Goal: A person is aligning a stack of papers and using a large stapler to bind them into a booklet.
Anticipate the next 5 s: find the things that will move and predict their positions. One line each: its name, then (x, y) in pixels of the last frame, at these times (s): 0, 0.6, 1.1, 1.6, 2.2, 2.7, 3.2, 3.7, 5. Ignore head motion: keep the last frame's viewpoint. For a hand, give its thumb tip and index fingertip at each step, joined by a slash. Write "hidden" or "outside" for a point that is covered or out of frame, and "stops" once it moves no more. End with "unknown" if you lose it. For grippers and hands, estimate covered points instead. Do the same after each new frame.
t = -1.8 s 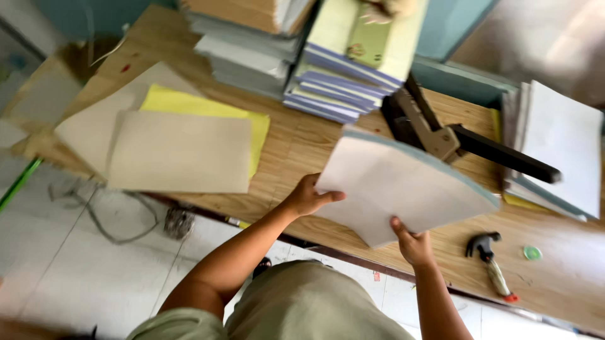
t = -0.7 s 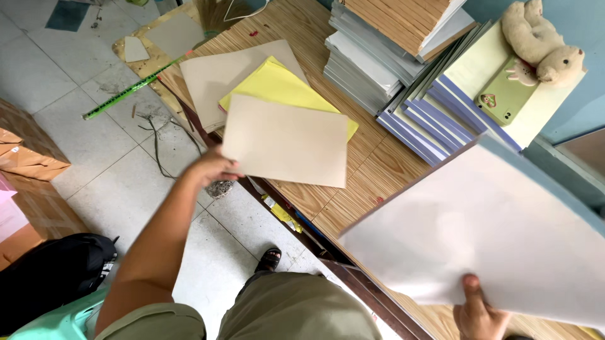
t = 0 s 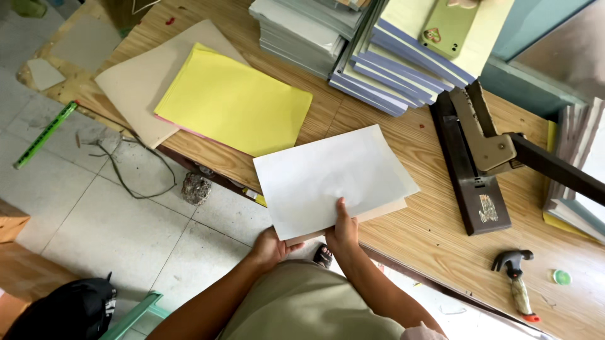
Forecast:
stack of white papers with pink edges: (331, 181) (325, 187) (381, 163) (382, 176) (395, 163) (407, 156) (390, 162) (385, 162) (395, 168)
left hand: (290, 222)/(296, 220) (278, 196)/(274, 193) (309, 168)/(307, 157) (330, 160)/(325, 142) (342, 148)/(335, 132) (352, 143)/(347, 129) (337, 152)/(328, 135) (337, 161)/(327, 147) (336, 165)/(325, 160)
right hand: (343, 198)/(344, 203) (415, 202)/(430, 202) (428, 193)/(438, 188) (435, 197)/(447, 190) (444, 183)/(456, 180) (444, 174)/(452, 175) (433, 183)/(445, 176) (423, 186)/(428, 179) (436, 200)/(432, 207)

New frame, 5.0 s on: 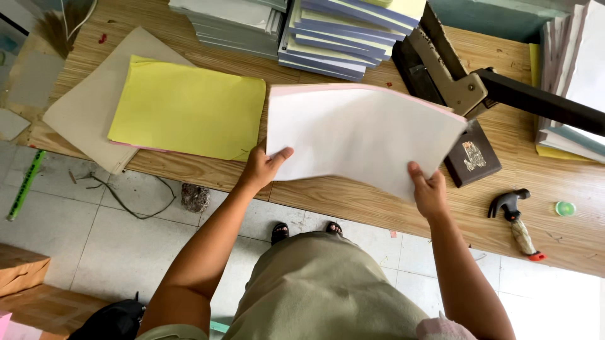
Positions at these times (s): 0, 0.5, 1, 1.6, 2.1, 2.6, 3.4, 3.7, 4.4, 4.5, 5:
stack of white papers with pink edges: (359, 135) (360, 155) (351, 157) (351, 150) (332, 128) (321, 177) stops
left hand: (296, 147)/(286, 145) (296, 158)/(292, 140) (295, 161)/(292, 145) (278, 159)/(274, 155) (272, 145)/(276, 143) (287, 188)/(286, 193) (296, 207)/(290, 209) (291, 204)/(289, 209) (296, 209)/(288, 207) stops
right hand: (409, 159)/(408, 166) (403, 169)/(412, 156) (353, 167)/(346, 121) (392, 139)/(397, 124) (367, 148)/(364, 137) (343, 171)/(347, 170) (337, 178)/(344, 172) (338, 178)/(345, 172) (345, 177)/(351, 171) stops

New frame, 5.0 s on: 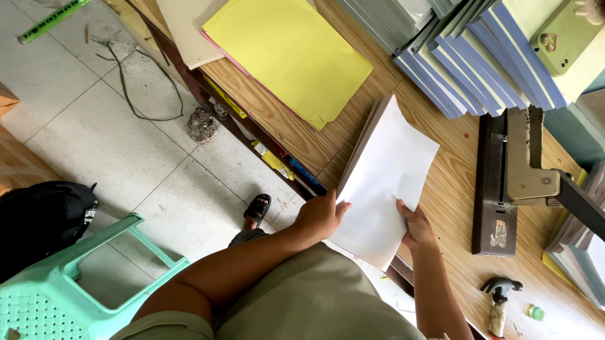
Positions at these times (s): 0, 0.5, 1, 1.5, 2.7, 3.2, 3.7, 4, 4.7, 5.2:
stack of white papers with pink edges: (383, 182) (415, 182) (423, 190) (435, 195) (443, 208) (454, 211) (482, 210) (474, 220) (477, 224) (533, 237)
left hand: (346, 204)/(334, 196) (383, 166)/(375, 108) (400, 157)/(403, 148) (389, 145)/(388, 138) (396, 169)/(409, 162) (465, 191)/(467, 181) (449, 189)/(445, 185) (436, 199)/(432, 187) (429, 202)/(429, 193) (399, 177)/(397, 171)
right hand: (396, 195)/(398, 194) (433, 197)/(447, 190) (461, 228)/(465, 208) (475, 230)/(494, 225) (451, 226)/(465, 220) (487, 249)/(494, 241) (486, 239)/(488, 235) (480, 245)/(483, 242) (526, 251)/(561, 206) outside

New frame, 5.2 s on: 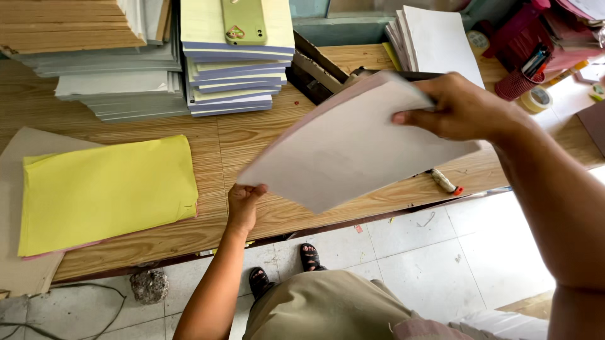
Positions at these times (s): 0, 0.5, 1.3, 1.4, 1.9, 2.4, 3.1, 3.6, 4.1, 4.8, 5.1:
stack of white papers with pink edges: (354, 142) (310, 164) (306, 169) (307, 168) (308, 168) (296, 158) (311, 193) (326, 225) (340, 226) (333, 216) (327, 216)
left hand: (265, 187)/(262, 184) (240, 170)/(235, 159) (239, 179)/(231, 165) (239, 180)/(232, 167) (240, 182)/(237, 178) (237, 173)/(228, 167) (256, 194)/(246, 196) (268, 235)/(253, 234) (281, 243)/(273, 246) (273, 230)/(269, 233) (270, 240)/(266, 249)
right hand: (399, 121)/(396, 110) (364, 170)/(365, 163) (357, 173)/(353, 170) (357, 173)/(354, 169) (351, 179)/(350, 172) (349, 175)/(350, 171) (362, 211)/(361, 209) (375, 236)/(375, 231) (389, 238)/(388, 233) (384, 229)/(383, 224) (375, 226)/(376, 221)

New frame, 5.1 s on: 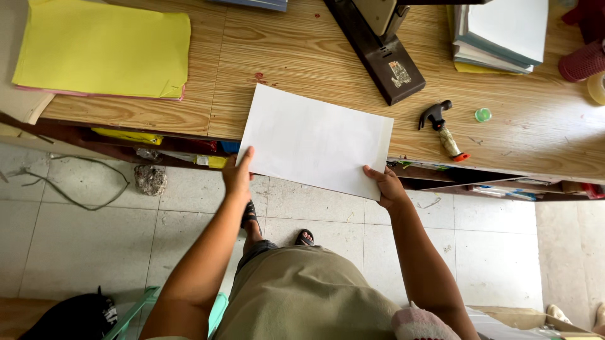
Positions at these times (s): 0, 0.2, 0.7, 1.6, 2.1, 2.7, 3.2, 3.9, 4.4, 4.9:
stack of white papers with pink edges: (317, 142) (313, 139) (307, 142) (288, 156) (303, 160) (298, 143) (280, 151) (336, 109) (279, 133) (267, 135)
large heavy-duty stapler: (380, 26) (380, 26) (380, 26) (380, 26) (380, 26) (380, 26) (380, 26) (380, 26) (370, 11) outside
left hand: (252, 148)/(248, 157) (289, 168)/(290, 174) (286, 174)/(287, 174) (251, 168)/(253, 168) (268, 142)/(264, 150) (265, 184)/(260, 180) (241, 179)/(232, 177) (294, 130)/(284, 128) (254, 163)/(241, 162) (233, 162)/(224, 163)
right hand: (363, 166)/(366, 163) (358, 167)/(363, 165) (347, 176)/(353, 174) (353, 165)/(337, 178) (324, 173)/(324, 175) (299, 171)/(305, 165) (346, 157)/(345, 154) (407, 127)/(408, 126) (479, 7)/(460, 20) outside

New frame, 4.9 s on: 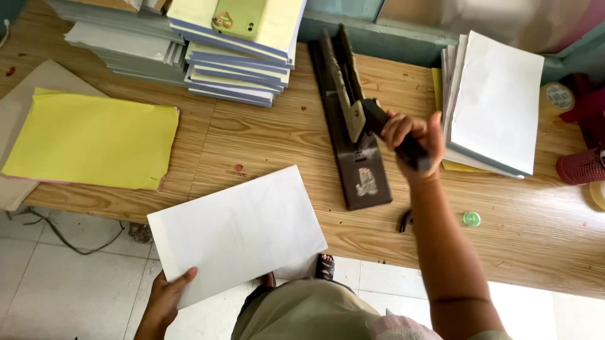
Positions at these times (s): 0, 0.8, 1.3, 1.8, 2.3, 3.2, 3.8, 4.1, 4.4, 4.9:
stack of white papers with pink edges: (238, 234) (227, 232) (229, 235) (233, 221) (320, 190) (313, 190) stops
large heavy-duty stapler: (352, 118) (354, 128) (354, 128) (354, 128) (354, 128) (354, 128) (354, 128) (354, 128) (351, 131) (353, 134)
left hand: (194, 270)/(190, 264) (180, 264)/(178, 256) (178, 265)/(175, 260) (179, 243)/(178, 236) (262, 196)/(255, 192) (256, 198)/(247, 193) (263, 202)/(256, 193) (268, 202)/(259, 198) (267, 204)/(263, 199) (267, 202)/(265, 196)
right hand: (440, 114)/(398, 147) (356, 191)/(353, 192) (297, 235)/(308, 225) (290, 232)/(295, 227) (372, 218)/(377, 216) (370, 165)/(382, 150) (393, 154)/(398, 144) (368, 125)/(373, 104) (353, 157)/(360, 123) (354, 163)/(362, 128)

